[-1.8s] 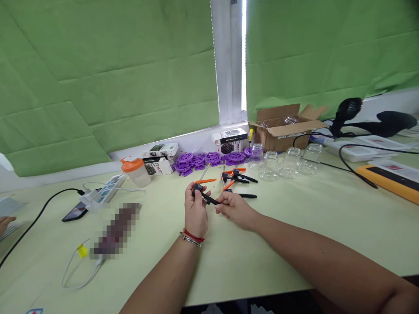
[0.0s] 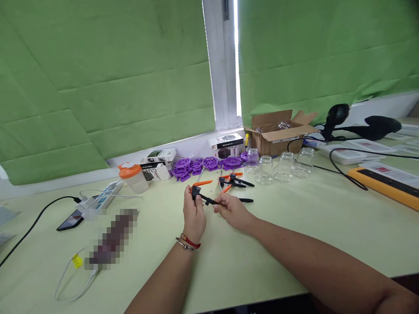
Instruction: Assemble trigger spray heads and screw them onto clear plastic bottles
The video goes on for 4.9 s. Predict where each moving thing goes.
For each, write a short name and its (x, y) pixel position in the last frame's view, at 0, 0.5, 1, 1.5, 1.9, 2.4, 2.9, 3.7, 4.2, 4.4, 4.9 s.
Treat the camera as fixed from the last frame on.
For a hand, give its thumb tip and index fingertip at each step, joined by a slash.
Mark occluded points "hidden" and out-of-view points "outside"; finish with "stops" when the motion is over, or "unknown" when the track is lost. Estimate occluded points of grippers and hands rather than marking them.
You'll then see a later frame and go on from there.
black and orange trigger spray head: (202, 196) (202, 198) (203, 194) (202, 193) (202, 195) (205, 195) (205, 197) (206, 199) (195, 197) (191, 196) (186, 195)
left hand: (198, 196)/(191, 185) (193, 193)/(193, 192) (212, 200)/(198, 187) (211, 200)/(197, 183) (210, 199)/(198, 183) (223, 217)/(196, 181) (223, 214)/(200, 184) (219, 211)/(201, 184) (208, 205)/(187, 185) (205, 204)/(184, 185) (200, 200)/(180, 187)
right hand: (214, 207)/(215, 207) (213, 209)/(212, 210) (213, 204)/(216, 205) (212, 203)/(215, 205) (212, 204)/(212, 209) (214, 201)/(215, 209) (213, 202)/(213, 209) (212, 202)/(210, 209) (214, 189)/(213, 192) (207, 190)/(206, 190) (208, 195)/(208, 195)

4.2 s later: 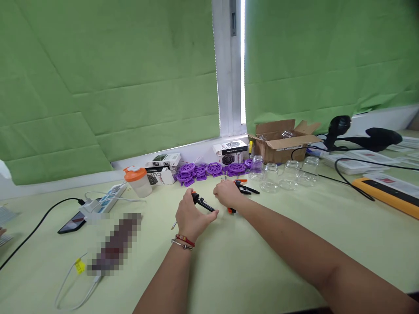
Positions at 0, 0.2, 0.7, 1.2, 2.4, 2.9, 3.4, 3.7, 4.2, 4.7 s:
black and orange trigger spray head: (202, 202) (198, 201) (193, 200) (192, 202) (201, 206) (203, 209) (205, 210) (205, 211) (206, 212) (207, 214)
left hand: (214, 210)/(194, 189) (211, 209)/(191, 189) (207, 205)/(187, 191) (205, 205)/(188, 193) (215, 216)/(200, 201) (216, 220)/(203, 204) (217, 223)/(205, 205) (216, 224)/(205, 207) (217, 224)/(206, 208) (220, 227)/(208, 209)
right hand: (219, 195)/(219, 198) (212, 195)/(211, 196) (214, 200)/(213, 201) (212, 211)/(209, 214) (212, 208)/(205, 211) (214, 212)/(207, 214) (214, 213)/(210, 217) (215, 212)/(213, 218) (217, 213)/(214, 216) (218, 215)/(214, 216)

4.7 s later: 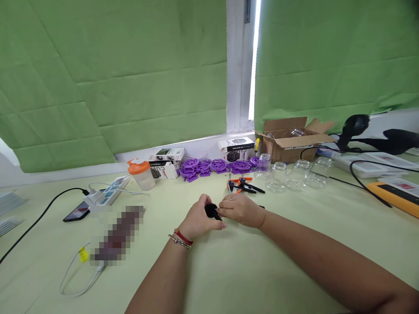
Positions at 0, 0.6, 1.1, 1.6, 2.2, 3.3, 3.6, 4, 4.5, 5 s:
black and orange trigger spray head: (211, 211) (212, 211) (209, 208) (209, 205) (209, 205) (208, 205) (209, 205) (211, 204) (210, 193) (207, 202)
left hand: (224, 225)/(212, 207) (223, 225)/(212, 207) (220, 219)/(208, 202) (221, 219)/(206, 200) (221, 218)/(206, 198) (221, 219)/(206, 199) (221, 218)/(205, 199) (222, 220)/(208, 197) (221, 212)/(199, 182) (206, 194)/(199, 189)
right hand: (223, 213)/(218, 214) (219, 214)/(217, 215) (223, 220)/(220, 212) (223, 219)/(218, 207) (227, 218)/(218, 205) (227, 222)/(214, 206) (225, 222)/(217, 211) (216, 212)/(217, 221) (221, 207)/(225, 216) (221, 207)/(221, 200)

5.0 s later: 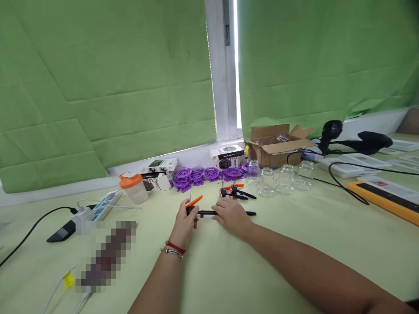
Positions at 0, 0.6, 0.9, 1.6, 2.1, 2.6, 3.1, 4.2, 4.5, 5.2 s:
black and orange trigger spray head: (200, 212) (187, 210) (189, 207) (189, 207) (189, 207) (189, 207) (188, 207) (195, 206) (202, 206) (209, 211)
black and orange trigger spray head: (239, 212) (217, 210) (213, 204) (216, 207) stops
clear plastic bottle: (266, 183) (266, 183) (266, 183) (266, 183) (266, 183) (266, 183) (264, 182) (244, 196) (241, 201) (234, 208)
left hand: (198, 204)/(192, 199) (184, 206)/(177, 203) (190, 210)/(179, 200) (193, 219)/(171, 214) (194, 222)/(175, 213) (194, 222)/(174, 210) (183, 214)/(181, 201) (198, 212)/(190, 201) (200, 214)/(194, 203) (209, 220)/(203, 208)
right hand: (214, 217)/(214, 210) (210, 219)/(212, 209) (205, 210)/(207, 196) (241, 220)/(249, 201) unknown

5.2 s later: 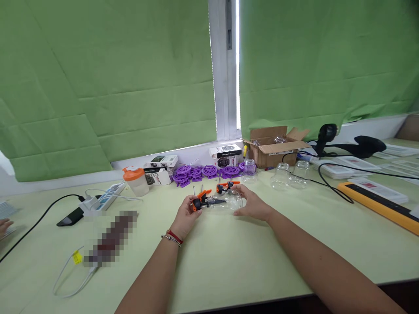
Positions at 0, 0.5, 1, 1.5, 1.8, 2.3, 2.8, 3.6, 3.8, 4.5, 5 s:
right hand: (234, 213)/(232, 190) (232, 216)/(228, 192) (231, 218)/(227, 193) (230, 214)/(227, 190) (229, 211)/(227, 193) (229, 203)/(227, 193) (232, 215)/(227, 189) (230, 209)/(226, 194) (229, 207)/(226, 196) (230, 206)/(226, 195) (231, 199)/(228, 204)

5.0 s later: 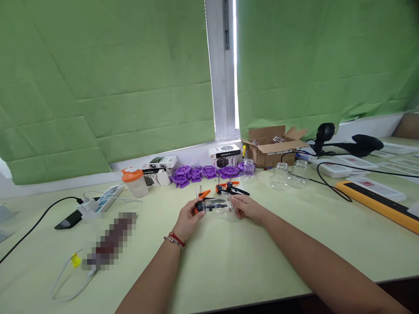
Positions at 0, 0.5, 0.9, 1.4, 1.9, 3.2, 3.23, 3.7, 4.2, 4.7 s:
right hand: (231, 199)/(228, 205) (230, 212)/(227, 192) (230, 198)/(229, 205) (232, 212)/(226, 191) (232, 193)/(230, 211) (231, 205)/(225, 188) (231, 207)/(225, 188) (230, 197)/(226, 206) (231, 212)/(226, 189) (229, 199)/(230, 206)

